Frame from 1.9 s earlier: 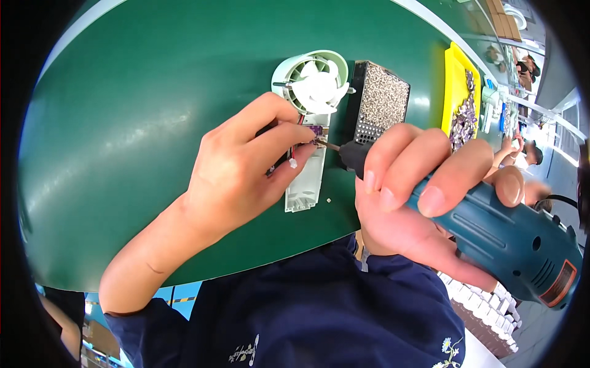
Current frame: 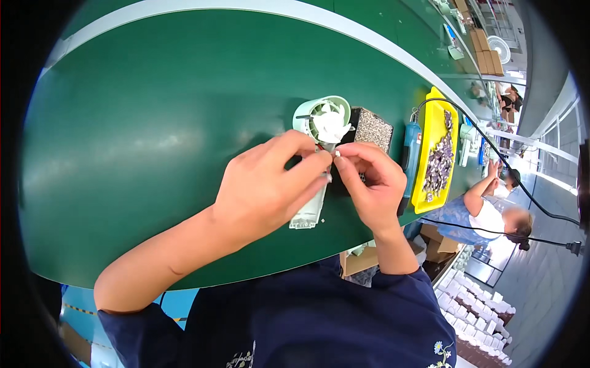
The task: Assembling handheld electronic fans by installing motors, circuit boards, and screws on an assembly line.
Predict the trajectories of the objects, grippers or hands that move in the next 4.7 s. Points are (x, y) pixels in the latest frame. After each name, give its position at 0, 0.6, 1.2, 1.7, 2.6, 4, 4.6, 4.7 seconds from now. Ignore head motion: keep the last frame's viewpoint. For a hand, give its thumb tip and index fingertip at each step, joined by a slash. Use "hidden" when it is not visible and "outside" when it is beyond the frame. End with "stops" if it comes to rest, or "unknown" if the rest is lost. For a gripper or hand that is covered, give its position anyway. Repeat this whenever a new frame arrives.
left hand: (314, 174)/(320, 155) (306, 167)/(308, 158) (293, 162)/(297, 154) (302, 164)/(312, 156) (301, 162)/(308, 155) (297, 161)/(315, 146) (289, 187)/(303, 153) (279, 180)/(300, 148)
right hand: (337, 162)/(337, 150) (326, 170)/(326, 159) (307, 165)/(312, 153) (330, 169)/(334, 161) (346, 175)/(341, 168) (318, 152)/(323, 135) (338, 142)/(332, 130) (340, 142)/(333, 131)

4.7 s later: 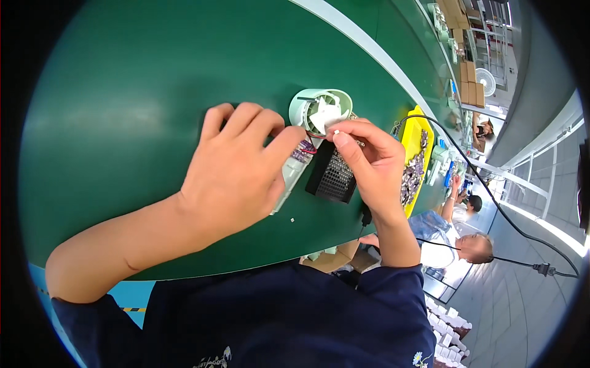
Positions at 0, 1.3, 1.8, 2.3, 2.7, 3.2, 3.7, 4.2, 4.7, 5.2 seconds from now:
mint green handheld fan: (308, 140) (317, 124) (320, 119) (328, 125) outside outside outside outside outside hidden
mint green handheld fan: hidden hidden hidden hidden hidden hidden hidden hidden (236, 145) (252, 144)
left hand: (270, 168)/(297, 140) (275, 147)/(299, 111) (285, 145)/(290, 128) (287, 149)/(289, 136) outside unknown
right hand: (333, 142)/(329, 130) (325, 154)/(332, 148) (323, 158)/(345, 154) (332, 152)/(339, 147) (286, 206)/(282, 201) (254, 214)/(251, 212) (351, 212)/(350, 205) (419, 170)/(422, 166) (417, 162)/(421, 162) (267, 176)/(275, 165)

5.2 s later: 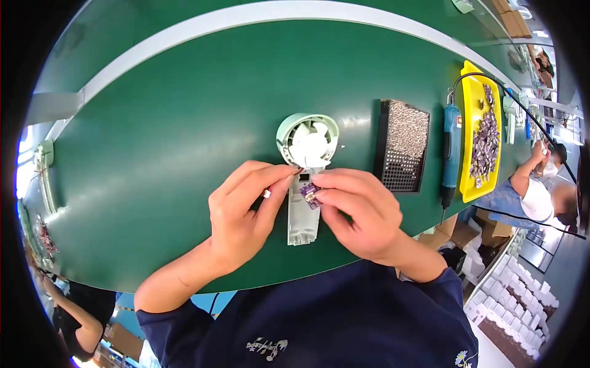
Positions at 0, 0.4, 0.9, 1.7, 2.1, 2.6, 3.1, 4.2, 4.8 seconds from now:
teal electric screwdriver: (451, 152) (451, 152) (451, 152) (451, 152) (451, 152) (458, 150) (491, 199) (429, 252) (412, 254)
small purple circuit board: (311, 194) (309, 185) (313, 188) (308, 183) (321, 176) stops
left hand: (287, 181)/(291, 166) (291, 183)/(291, 173) (290, 182)/(292, 174) (289, 183)/(295, 174) (294, 191)/(302, 182) (277, 192)/(284, 184) (275, 190)/(280, 180) (301, 185)/(305, 177) (310, 186)/(316, 177)
right hand: (329, 194)/(328, 187) (318, 200)/(322, 190) (324, 196)/(314, 176) (317, 192)/(315, 172) (356, 200)/(360, 167) (459, 155)/(456, 148) (508, 262)/(531, 180) (433, 345)/(500, 261) (419, 338)/(464, 258)

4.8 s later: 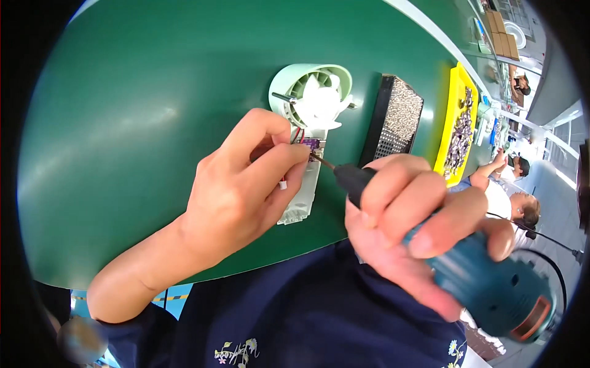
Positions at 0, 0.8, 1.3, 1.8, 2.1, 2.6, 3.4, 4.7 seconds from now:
mint green handheld fan: (307, 136) (307, 136) (307, 136) (307, 136) (307, 136) (308, 138) (312, 124) (292, 149)
teal electric screwdriver: (447, 248) (431, 143) (431, 143) (431, 143) (431, 143) hidden hidden hidden
small purple circuit board: (311, 147) (311, 147) (311, 147) (311, 147) (311, 147) (309, 154) hidden (293, 161)
left hand: (286, 162)/(297, 151) (259, 153)/(291, 142) (258, 152)/(280, 139) (258, 157)/(284, 150) (260, 157)/(285, 151) (277, 166)/(293, 152) (282, 158)/(290, 128) (213, 127)/(223, 96)
right hand: (434, 333)/(509, 251) (389, 172)/(403, 154) (298, 180)/(283, 179) (308, 186)/(296, 177) (329, 176)/(321, 166) (342, 155)/(344, 157) (350, 162)/(326, 146) (301, 172)/(268, 170)

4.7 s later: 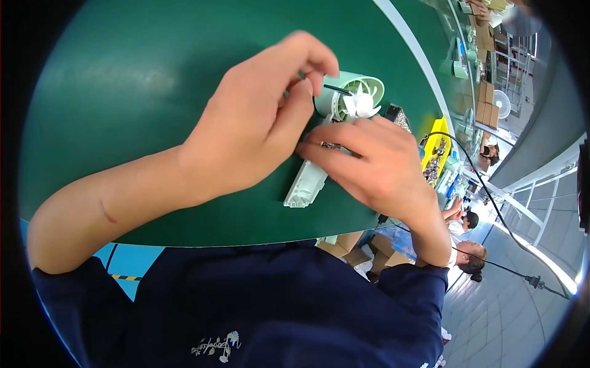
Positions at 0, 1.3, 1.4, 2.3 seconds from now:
mint green handheld fan: (332, 136) (308, 108) (308, 108) (312, 66)
small purple circuit board: (329, 146) (307, 113) (307, 112) hidden
left hand: (295, 84)/(322, 66) (282, 136)/(283, 124) (279, 136)/(283, 123) (270, 105)/(293, 42)
right hand: (332, 158)/(316, 143) (326, 136)/(319, 124) (325, 136)/(318, 123) (318, 103)/(318, 90)

